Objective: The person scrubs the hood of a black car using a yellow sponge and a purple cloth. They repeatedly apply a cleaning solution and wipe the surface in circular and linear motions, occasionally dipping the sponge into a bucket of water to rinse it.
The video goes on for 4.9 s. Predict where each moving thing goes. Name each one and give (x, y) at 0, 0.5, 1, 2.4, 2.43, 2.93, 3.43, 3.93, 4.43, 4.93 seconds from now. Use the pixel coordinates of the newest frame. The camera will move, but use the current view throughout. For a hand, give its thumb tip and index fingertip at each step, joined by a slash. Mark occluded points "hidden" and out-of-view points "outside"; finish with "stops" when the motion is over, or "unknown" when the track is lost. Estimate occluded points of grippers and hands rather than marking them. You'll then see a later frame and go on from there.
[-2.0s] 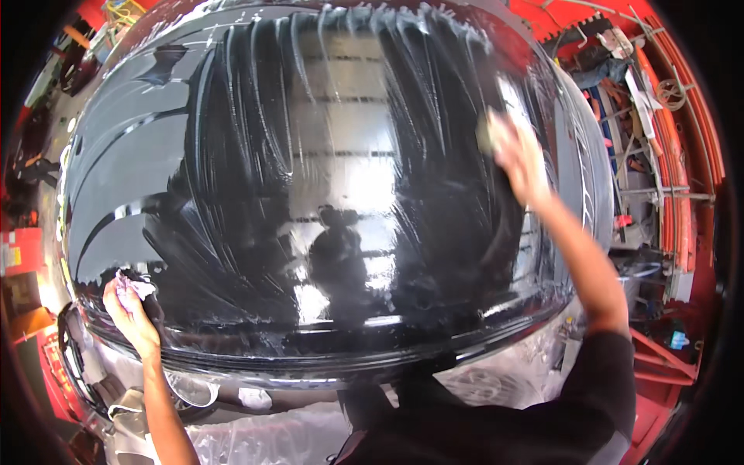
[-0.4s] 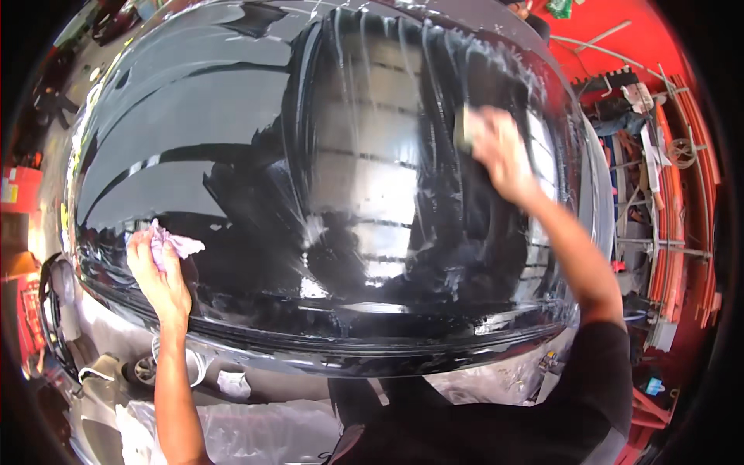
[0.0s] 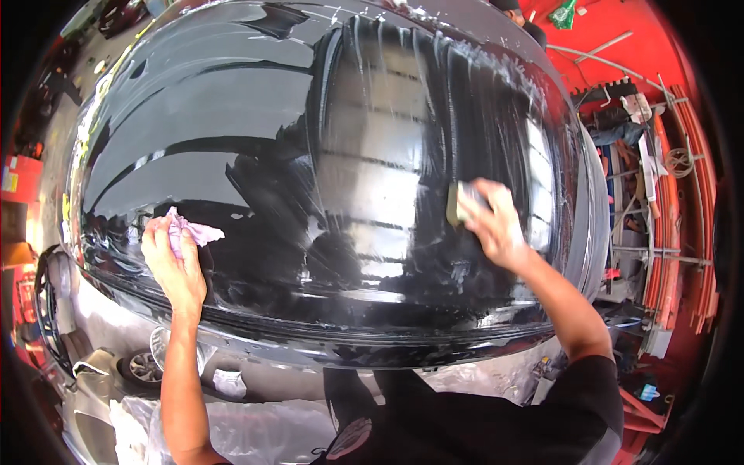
purple cloth: (188, 232) (193, 230) (196, 228) (193, 210) (193, 208) (192, 209) (184, 212) (179, 214) (188, 214) (206, 213)
yellow sponge block with sandpaper wrap: (460, 203) (419, 192) (391, 179) (295, 248) (329, 257) (341, 254) (374, 217) (443, 211) (475, 206) (496, 203)
left hand: (183, 232)/(168, 217) (188, 231)/(171, 216) (196, 230)/(177, 213) (190, 209)/(171, 195) (187, 211)/(168, 199) (187, 212)/(168, 198) (178, 214)/(160, 201) (175, 215)/(157, 203) (186, 215)/(166, 202) (205, 216)/(186, 200)
right hand: (468, 202)/(458, 175) (428, 200)/(414, 176) (402, 186)/(383, 157) (326, 252)/(287, 244) (352, 267)/(315, 261) (360, 269)/(325, 260) (386, 235)/(363, 213) (446, 229)/(438, 204) (477, 224)/(476, 198) (493, 221)/(497, 199)

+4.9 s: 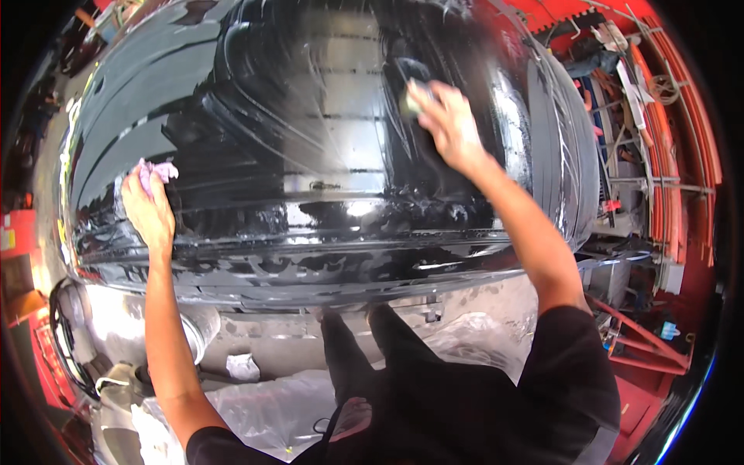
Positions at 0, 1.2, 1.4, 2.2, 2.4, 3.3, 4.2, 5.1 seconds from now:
purple cloth: (155, 172) (159, 180) (163, 171) (160, 183) (170, 170) (162, 180) (159, 184) (151, 185)
yellow sponge block with sandpaper wrap: (416, 99) (415, 85) outside (363, 54) outside outside (428, 92) (444, 19)
left hand: (153, 174)/(138, 166) (154, 179)/(139, 173) (160, 172)/(145, 163) (157, 186)/(141, 177) (167, 173)/(152, 161) (165, 186)/(147, 175) (155, 187)/(140, 179) (147, 187)/(135, 177)
right hand: (422, 120)/(413, 93) (424, 102)/(409, 78) outside (372, 68)/(357, 45) outside (288, 1)/outside (439, 107)/(424, 83) (449, 31)/(445, 12)

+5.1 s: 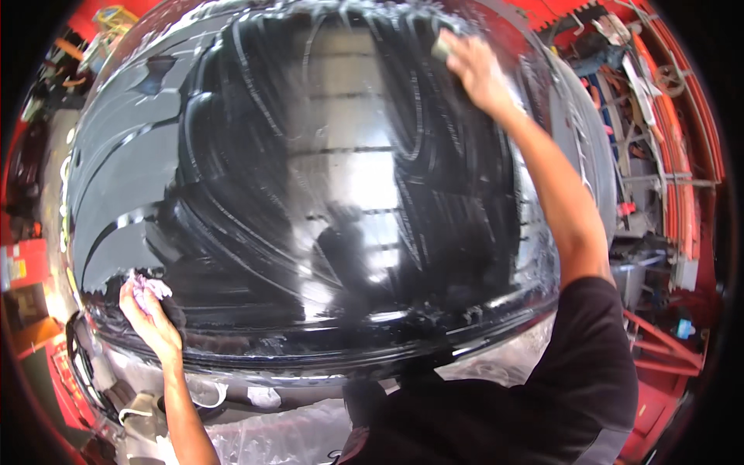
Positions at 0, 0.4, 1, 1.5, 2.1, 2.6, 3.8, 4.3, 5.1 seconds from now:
purple cloth: (148, 288) (148, 280) (157, 267) (148, 271) (144, 272) (143, 263) (416, 274) (421, 285) (425, 273)
yellow sponge block with sandpaper wrap: (443, 48) (478, 28) (448, 14) (509, 64) (489, 107) (499, 340) (537, 315) (539, 322) (538, 309)
left hand: (144, 293)/(130, 281) (144, 284)/(131, 272) (153, 269)/(140, 257) (145, 273)/(131, 264) (142, 275)/(128, 266) (146, 267)/(127, 254) (419, 287)/(416, 259) (423, 298)/(420, 270) (430, 286)/(429, 257)
right hand: (451, 62)/(444, 38) (484, 42)/(483, 21) (457, 28)/(457, 5) (508, 71)/(509, 57) (486, 123)/(489, 95) (487, 356)/(507, 335) (548, 315)/(544, 294) (547, 322)/(544, 301) (550, 306)/(548, 289)

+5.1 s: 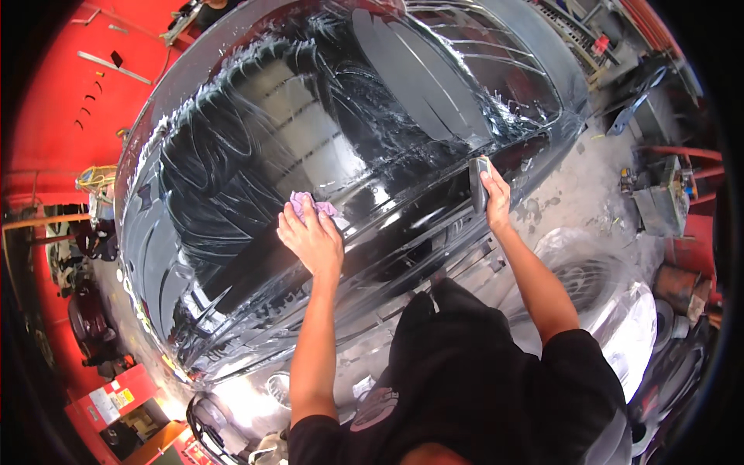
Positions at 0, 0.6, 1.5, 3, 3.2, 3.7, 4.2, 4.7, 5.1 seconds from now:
purple cloth: (309, 206) (314, 201) (292, 200) (293, 197) (295, 190) (294, 194) (284, 212) (288, 208) (291, 197)
yellow sponge block with sandpaper wrap: (479, 181) (463, 223) (456, 117) (441, 130) (371, 114) (353, 166) (344, 159) (332, 85) (332, 43)
left hand: (322, 213)/(304, 195) (322, 210)/(312, 194) (296, 198)/(281, 193) (295, 193)/(280, 188) (300, 188)/(285, 184) (300, 192)/(288, 187) (289, 211)/(277, 207) (293, 208)/(281, 203) (298, 199)/(285, 192)
right hand: (484, 171)/(482, 157) (461, 227)/(467, 205) (462, 133)/(451, 115) (454, 136)/(435, 133) (390, 113)/(363, 116) (378, 158)/(347, 173) (369, 158)/(342, 168) (347, 92)/(325, 85) (339, 47)/(322, 39)

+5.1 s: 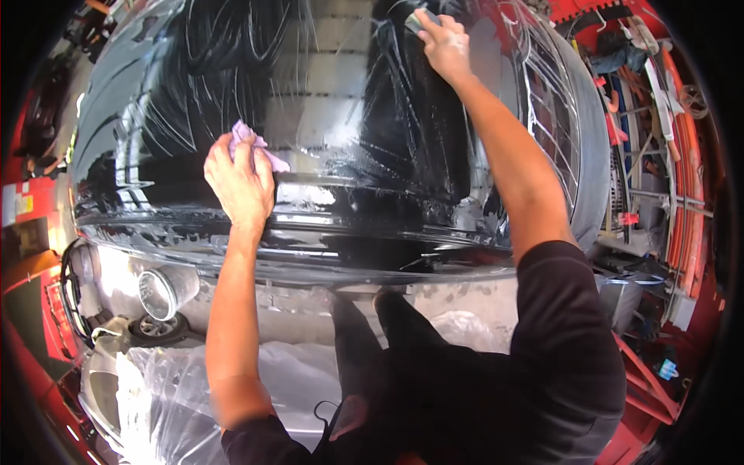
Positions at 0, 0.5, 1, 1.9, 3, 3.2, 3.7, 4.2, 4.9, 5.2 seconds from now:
purple cloth: (252, 144) (246, 155) (252, 152) (244, 165) (239, 169) (245, 156) (242, 158) (229, 157) (456, 182) (466, 198)
yellow sponge block with sandpaper wrap: (420, 22) (415, 37) outside (408, 104) (430, 93) outside outside (411, 199) (490, 278) (471, 270)
left hand: (258, 150)/(250, 134) (252, 159)/(244, 143) (258, 159)/(249, 143) (252, 172)/(243, 156) (246, 177)/(238, 161) (251, 165)/(246, 148) (248, 165)/(240, 150) (237, 160)/(221, 137) (452, 181)/(459, 159) (458, 218)/(469, 200)
right hand: (422, 31)/(414, 12) (422, 50)/(410, 27) (378, 7)/outside (417, 126)/(400, 97) (433, 94)/(421, 71) outside (427, 4)/outside (406, 222)/(416, 191) (489, 292)/(496, 269) (472, 277)/(478, 250)

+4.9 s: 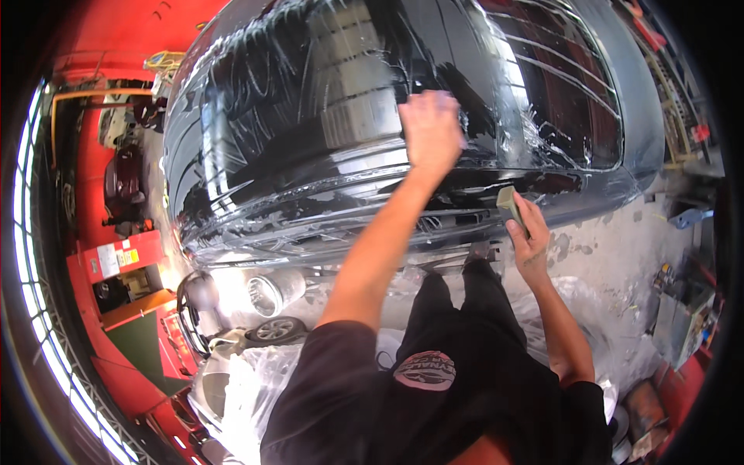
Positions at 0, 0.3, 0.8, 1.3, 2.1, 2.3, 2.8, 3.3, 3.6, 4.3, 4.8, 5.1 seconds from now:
purple cloth: (456, 121) (474, 133) (264, 170) (222, 180) (216, 192) stops
yellow sponge block with sandpaper wrap: (510, 207) (486, 200) (421, 159) (442, 147) (341, 169) (272, 253) (274, 278) (250, 263) (227, 267) (225, 267) (220, 265) (206, 262)
left hand: (452, 122)/(448, 99) (474, 156)/(479, 135) (267, 174)/(259, 164) (227, 182)/(210, 175) (337, 300)/(342, 300) (295, 282)/(295, 270) (270, 280)/(267, 263) (238, 270)/(241, 256) (226, 265)/(227, 253) (225, 273)/(226, 258) (217, 273)/(217, 262) (206, 272)/(207, 258)
right hand: (513, 222)/(516, 195) (487, 206)/(491, 179) (421, 168)/(423, 143) (442, 154)/(434, 130) (340, 179)/(332, 143) (277, 259)/(257, 230) (279, 292)/(262, 270) (248, 256)/(248, 245) (228, 270)/(213, 259) (229, 281)/(220, 261) (226, 276)/(217, 255) (213, 273)/(202, 256)

